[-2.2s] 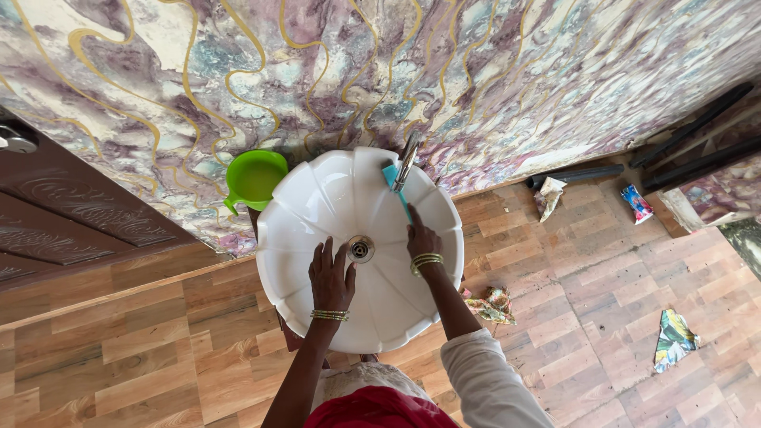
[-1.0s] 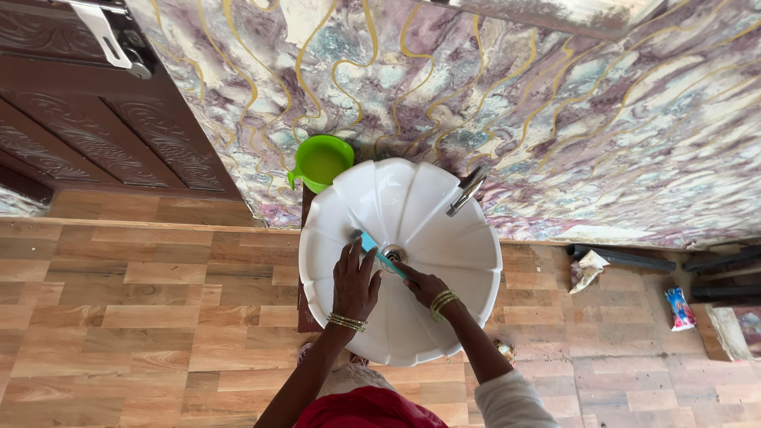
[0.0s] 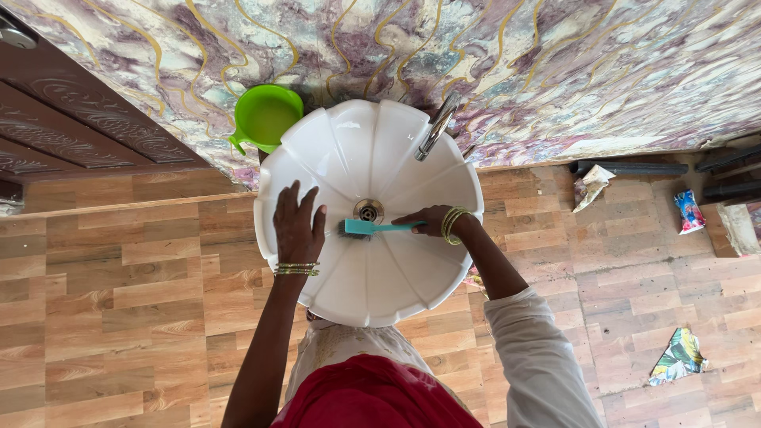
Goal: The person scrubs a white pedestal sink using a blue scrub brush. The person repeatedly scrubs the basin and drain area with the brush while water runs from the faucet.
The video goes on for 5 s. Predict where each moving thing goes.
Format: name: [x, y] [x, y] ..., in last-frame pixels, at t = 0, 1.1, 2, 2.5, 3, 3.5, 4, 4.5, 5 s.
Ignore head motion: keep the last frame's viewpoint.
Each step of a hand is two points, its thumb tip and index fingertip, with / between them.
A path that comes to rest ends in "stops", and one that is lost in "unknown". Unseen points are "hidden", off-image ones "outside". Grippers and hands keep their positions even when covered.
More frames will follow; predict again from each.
blue scrub brush: [375, 227] [377, 262] [405, 225] [447, 220] [438, 221] [404, 206] [373, 214] [353, 207] [351, 182]
left hand: [324, 205]/[315, 186] [352, 216]/[348, 196] [369, 233]/[371, 215] [365, 232]/[366, 211] [366, 232]/[367, 213] [361, 231]/[358, 211] [363, 230]/[360, 211] [353, 226]/[349, 206] [345, 222]/[340, 203]
right hand: [412, 232]/[389, 221] [403, 289]/[396, 268] [431, 242]/[424, 231] [474, 226]/[463, 220] [463, 240]/[455, 227] [428, 228]/[421, 207] [397, 239]/[392, 220] [378, 235]/[372, 212] [355, 229]/[359, 198]

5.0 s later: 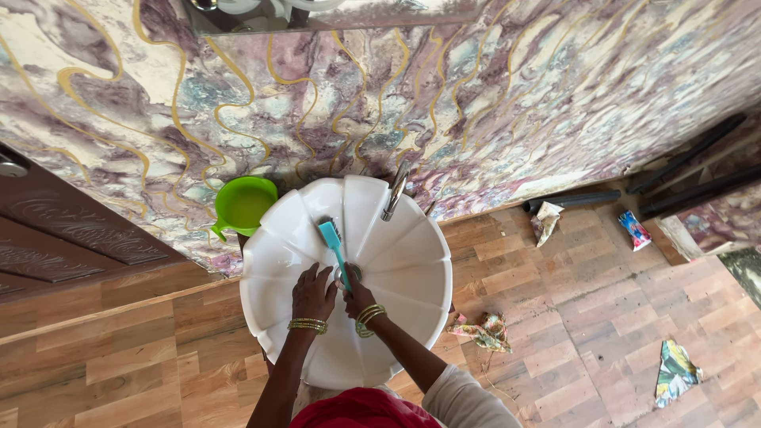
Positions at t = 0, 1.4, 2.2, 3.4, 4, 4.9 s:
blue scrub brush: [337, 246] [374, 287] [385, 326] [338, 315] [349, 288] [386, 305]
left hand: [335, 283]/[329, 267] [329, 283]/[324, 268] [344, 297]/[337, 280] [323, 342]/[323, 346] [345, 314]/[345, 316] [398, 329]/[399, 333]
right hand: [346, 290]/[345, 260] [392, 326]/[381, 299] [401, 352]/[392, 336] [409, 309]/[404, 293] [405, 308]/[403, 292] [444, 288]/[440, 270]

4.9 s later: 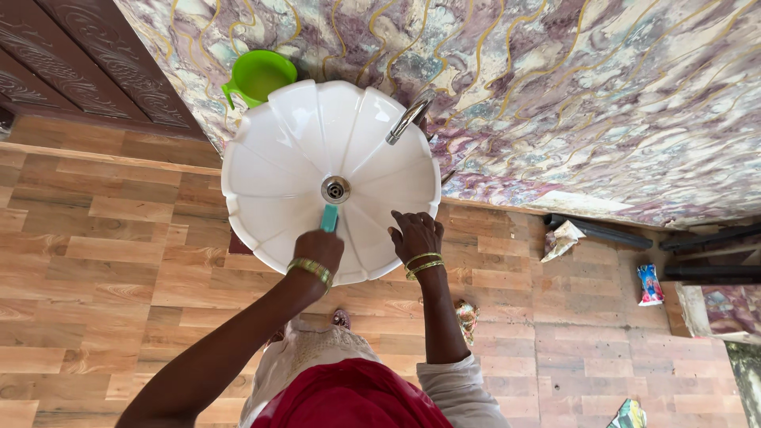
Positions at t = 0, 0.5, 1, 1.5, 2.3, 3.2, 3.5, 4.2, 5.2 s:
blue scrub brush: [328, 224] [350, 209] [350, 202] [339, 196] [395, 198] [246, 192] [300, 184] [279, 166] [334, 166]
left hand: [330, 250]/[330, 255] [366, 237]/[366, 240] [373, 225]/[373, 227] [348, 223]/[347, 224] [385, 228]/[379, 226] [206, 187]/[211, 189] [275, 187]/[269, 193] [257, 154]/[251, 155] [301, 185]/[307, 179]
right hand: [392, 230]/[395, 213] [420, 234]/[422, 214] [443, 223]/[446, 199] [413, 222]/[415, 202] [407, 222]/[407, 200] [367, 224]/[367, 199] [348, 223]/[348, 198] [343, 228]/[345, 202] [342, 233]/[346, 209]

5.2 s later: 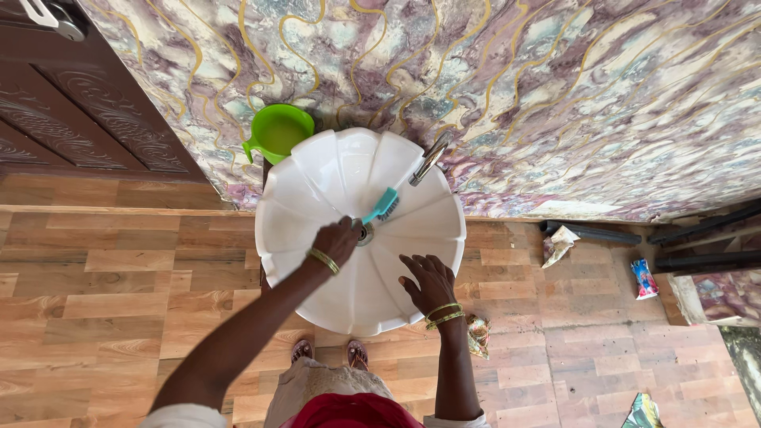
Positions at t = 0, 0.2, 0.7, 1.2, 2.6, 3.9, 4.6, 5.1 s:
blue scrub brush: [379, 210] [358, 238] [379, 204] [397, 206] [416, 247] [367, 227] [378, 211] [375, 214]
left hand: [350, 233]/[354, 225] [346, 279]/[349, 259] [377, 245]/[374, 229] [360, 231]/[374, 211] [373, 242]/[392, 241] [371, 265]/[363, 247] [385, 251]/[378, 228] [379, 255]/[371, 233]
right hand: [402, 279]/[403, 254] [408, 277]/[407, 251] [449, 260]/[441, 236] [468, 249]/[459, 225] [450, 250]/[449, 224] [470, 251]/[461, 228] [470, 254]/[460, 233] [458, 256]/[448, 233]

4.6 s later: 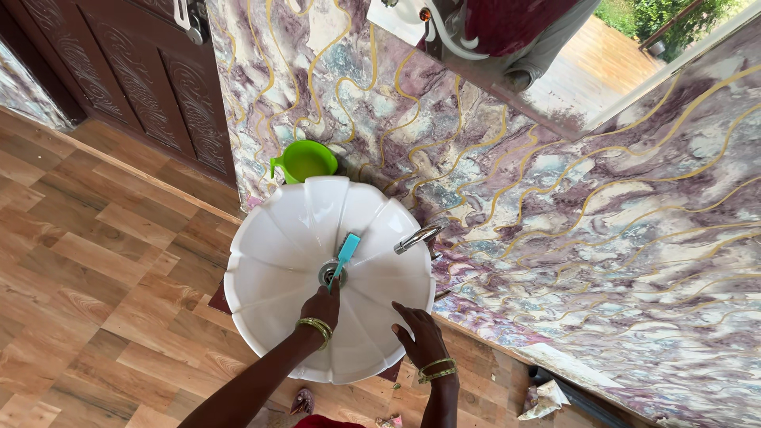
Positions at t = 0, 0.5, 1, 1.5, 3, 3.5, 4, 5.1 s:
blue scrub brush: [342, 259] [338, 259] [308, 275] [308, 284] [332, 229] [360, 244] [365, 258] [303, 278]
left hand: [331, 298]/[335, 275] [323, 299]/[326, 276] [298, 310]/[299, 287] [303, 324]/[301, 299] [307, 260]/[318, 238] [313, 263]/[337, 247] [316, 265]/[345, 256] [281, 307]/[290, 285]
right hand: [396, 325]/[396, 301] [383, 320]/[383, 295] [357, 323]/[355, 297] [350, 327]/[345, 303] [325, 295]/[349, 276] [326, 292]/[349, 274] [329, 292]/[355, 276] [340, 296]/[354, 276]

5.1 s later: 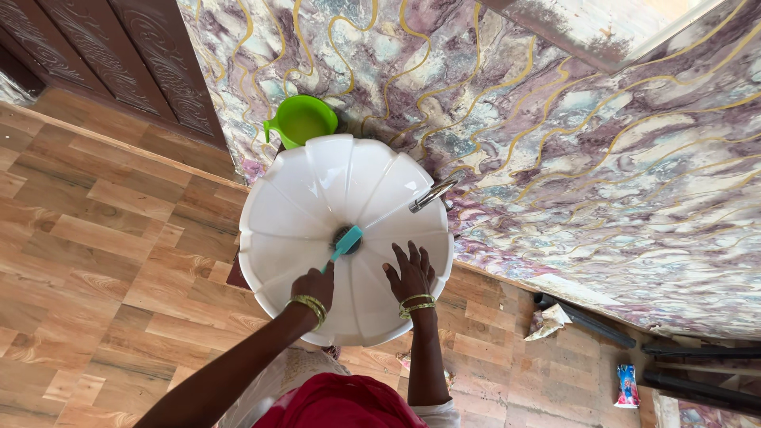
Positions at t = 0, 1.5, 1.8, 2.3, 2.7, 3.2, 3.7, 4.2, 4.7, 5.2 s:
blue scrub brush: [340, 250] [312, 209] [321, 216] [345, 250] [296, 211] [295, 215] [272, 262] [269, 273] [309, 314] [358, 278]
left hand: [324, 281]/[328, 257] [328, 263]/[307, 231] [339, 268]/[317, 239] [346, 290]/[335, 267] [303, 265]/[290, 245] [266, 266]/[261, 243] [239, 242]/[247, 220] [245, 241]/[256, 226] [265, 245]/[268, 235] [303, 261]/[302, 252]
right hand: [384, 267]/[394, 245] [370, 282]/[373, 260] [350, 269]/[351, 253] [369, 278]/[363, 256] [332, 241]/[319, 217] [332, 242]/[317, 220] [315, 265]/[293, 254] [315, 272]/[289, 261] [357, 325]/[334, 309] [386, 303]/[377, 283]

